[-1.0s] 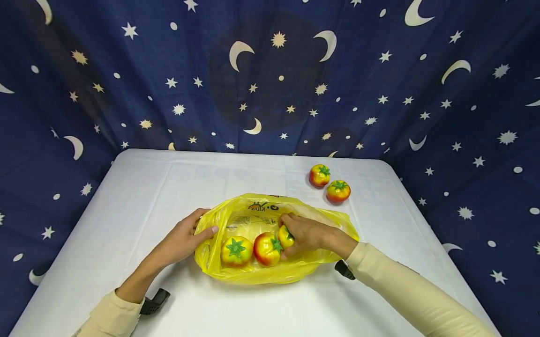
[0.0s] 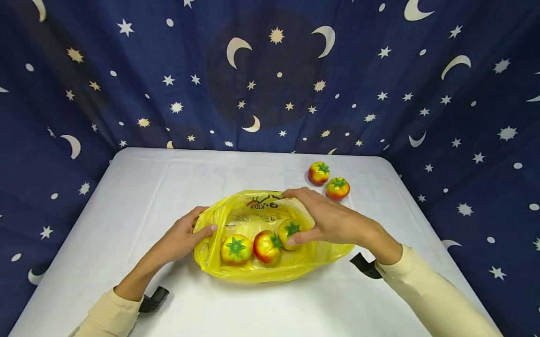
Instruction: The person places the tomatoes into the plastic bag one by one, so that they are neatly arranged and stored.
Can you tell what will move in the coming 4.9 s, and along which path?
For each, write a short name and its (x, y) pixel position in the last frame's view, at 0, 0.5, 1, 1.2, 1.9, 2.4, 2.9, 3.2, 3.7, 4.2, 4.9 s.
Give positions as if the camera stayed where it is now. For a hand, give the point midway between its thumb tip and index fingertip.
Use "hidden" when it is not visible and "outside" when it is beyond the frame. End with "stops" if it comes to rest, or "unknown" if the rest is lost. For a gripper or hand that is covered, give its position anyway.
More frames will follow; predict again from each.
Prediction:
yellow-red tomato: (337, 189) (337, 189) (337, 189) (337, 189) (337, 189) (337, 188) (337, 189) (340, 190) (348, 186) (345, 171) (310, 155)
right hand: (294, 218) (353, 159) (364, 166) (361, 171) (353, 177) (346, 179) (344, 181) (346, 184) (354, 180) (348, 164) (309, 154)

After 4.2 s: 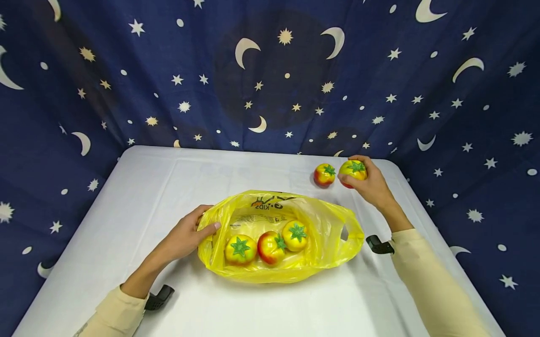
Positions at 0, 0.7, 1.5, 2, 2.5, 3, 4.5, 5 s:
yellow-red tomato: (352, 173) (317, 157) (254, 185) (243, 205) (239, 209) (238, 215) stops
right hand: (355, 166) (316, 155) (252, 189) (243, 212) (239, 213) (238, 219) (239, 216) (265, 186)

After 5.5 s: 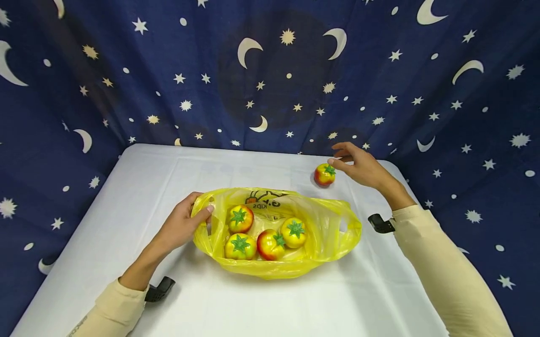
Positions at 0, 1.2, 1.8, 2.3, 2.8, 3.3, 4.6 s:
yellow-red tomato: (325, 175) (324, 174) (323, 174) (328, 171) (325, 151) (280, 156) (256, 204)
right hand: (339, 155) (335, 165) (329, 169) (332, 165) (327, 146) (279, 155) (257, 204)

